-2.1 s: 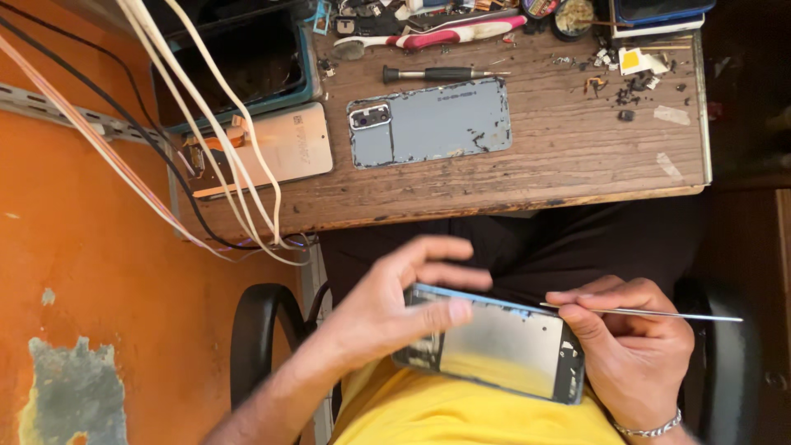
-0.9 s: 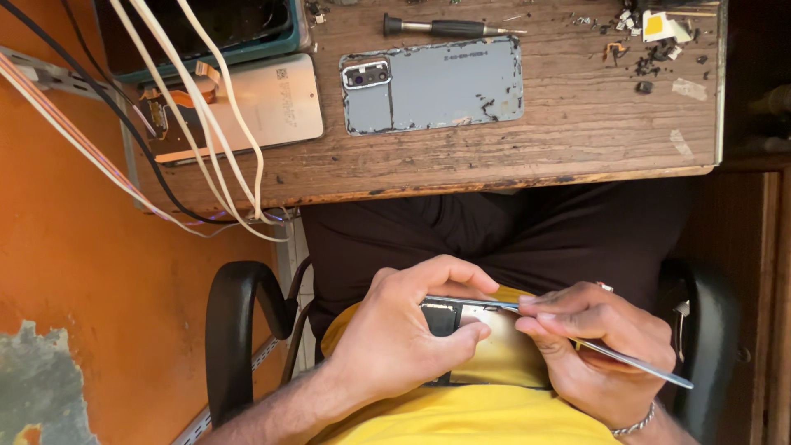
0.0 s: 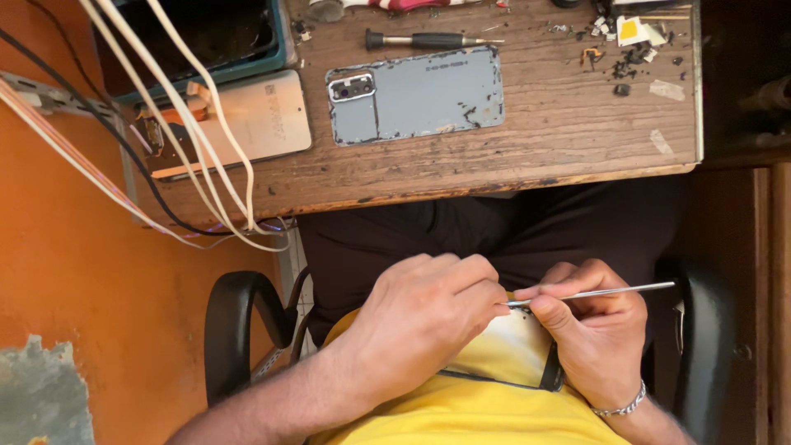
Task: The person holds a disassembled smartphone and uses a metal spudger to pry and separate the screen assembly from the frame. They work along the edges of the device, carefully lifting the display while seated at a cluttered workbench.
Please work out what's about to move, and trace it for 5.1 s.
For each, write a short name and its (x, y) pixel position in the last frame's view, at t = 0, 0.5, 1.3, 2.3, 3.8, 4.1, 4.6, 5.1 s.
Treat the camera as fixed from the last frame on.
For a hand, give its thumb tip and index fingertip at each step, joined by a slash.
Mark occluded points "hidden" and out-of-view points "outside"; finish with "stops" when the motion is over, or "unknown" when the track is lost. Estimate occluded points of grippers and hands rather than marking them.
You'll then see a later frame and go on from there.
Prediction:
long metal prying tool (tweezers): (591, 294) (609, 278) (601, 276) (601, 359) (619, 298) (626, 316) (606, 357) (580, 351)
left hand: (504, 317)/(493, 307) (486, 302)/(491, 297) (471, 278)/(471, 294) (478, 324)/(477, 300) (483, 304)/(479, 296) (472, 266)/(475, 255) (475, 271)/(470, 293) (481, 276)/(462, 303)
right hand: (534, 297)/(549, 295) (558, 280)/(569, 279) (551, 277)/(561, 274) (518, 319)/(548, 319) (554, 291)/(570, 287) (549, 300)/(566, 299) (518, 316)/(547, 320) (500, 319)/(527, 317)

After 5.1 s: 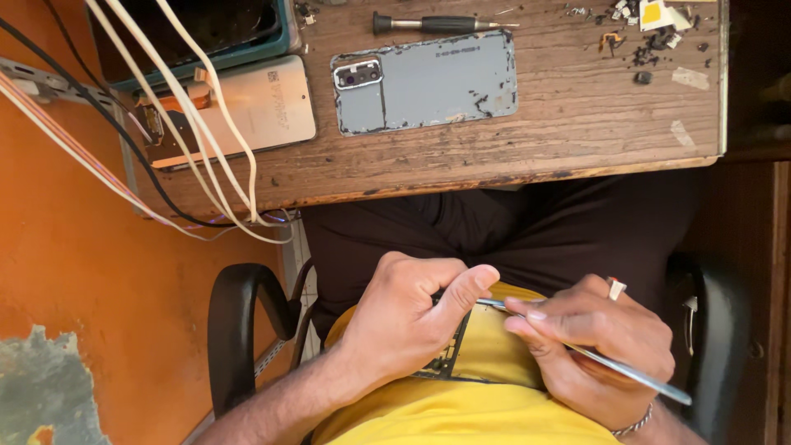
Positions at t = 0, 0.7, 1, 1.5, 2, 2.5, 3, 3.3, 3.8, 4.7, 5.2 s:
disassembled smartphone body: (482, 342) (487, 346) (491, 340) (494, 334) (504, 335) (505, 345) (509, 352) (512, 344) (513, 340) (513, 342) (507, 344)
long metal prying tool (tweezers): (593, 355) (609, 307) (622, 297) (630, 296) (642, 307) (613, 353) (602, 368) (596, 319) (620, 297) stops
left hand: (490, 276)/(469, 303) (504, 314)/(494, 304) (505, 298)/(493, 291) (482, 253)/(463, 256) (480, 320)/(481, 252) (494, 331)/(504, 291) (497, 338)/(508, 297) (496, 333)/(504, 293) (501, 308)/(503, 282) (474, 305)/(478, 289) (493, 305)/(484, 288)
right hand: (509, 320)/(538, 318) (543, 308)/(555, 305) (556, 297)/(566, 293) (565, 291)/(573, 291) (563, 293)/(582, 291) (521, 310)/(548, 303) (506, 312)/(540, 309) (514, 301)/(541, 296) (542, 295)/(560, 290) (540, 297)/(553, 290) (549, 296)/(558, 289)

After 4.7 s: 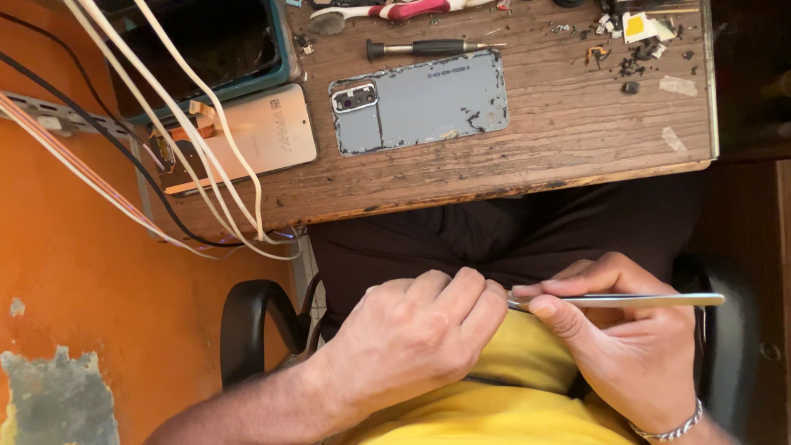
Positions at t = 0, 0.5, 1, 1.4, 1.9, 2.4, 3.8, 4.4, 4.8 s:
long metal prying tool (tweezers): (615, 300) (618, 299) (613, 295) (600, 348) (585, 343) (603, 304) (603, 301) (599, 297) (609, 296)
left hand: (474, 311)/(477, 296) (491, 311)/(483, 295) (447, 274)/(431, 253) (492, 343)/(497, 285) (494, 343)/(508, 283) (492, 320)/(495, 293) (466, 325)/(463, 315) (470, 324)/(464, 308) (472, 329)/(469, 308)
right hand: (540, 303)/(552, 296) (549, 302)/(558, 295) (548, 299)/(554, 293) (520, 323)/(539, 313) (510, 318)/(529, 309) (534, 303)/(545, 297) (536, 300)/(543, 294) stops

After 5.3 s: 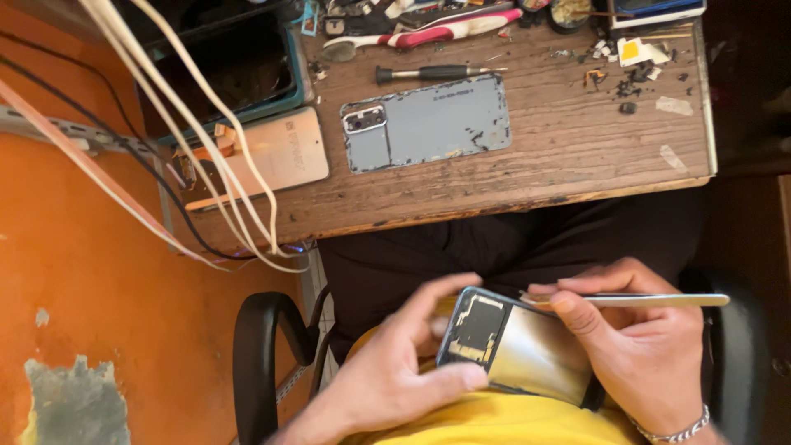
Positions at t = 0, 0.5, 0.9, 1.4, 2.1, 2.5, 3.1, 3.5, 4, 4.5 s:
disassembled smartphone body: (522, 350) (506, 337) (510, 350) (518, 347) (525, 350) (524, 351) (529, 354) (534, 345) (552, 345) (550, 349)
long metal prying tool (tweezers): (625, 300) (672, 291) (670, 304) (690, 307) (694, 283) (696, 314) (698, 312) (720, 281) (727, 262) (717, 268)
left hand: (477, 357)/(474, 280) (468, 293)/(486, 249) (486, 295)/(511, 252) (503, 303)/(537, 261) (513, 304)/(550, 260) (514, 303)/(551, 261) (520, 306)/(559, 260) (530, 286)/(557, 235) (577, 264)/(562, 242) (575, 258)/(557, 235)
right hand: (561, 297)/(566, 291) (615, 277)/(615, 268) (577, 275)/(593, 253) (579, 277)/(595, 262) (597, 279)/(607, 268) (584, 285)/(613, 271) (573, 287)/(596, 267) (620, 273)/(628, 255) (645, 249)/(648, 239) (641, 259)/(638, 246)

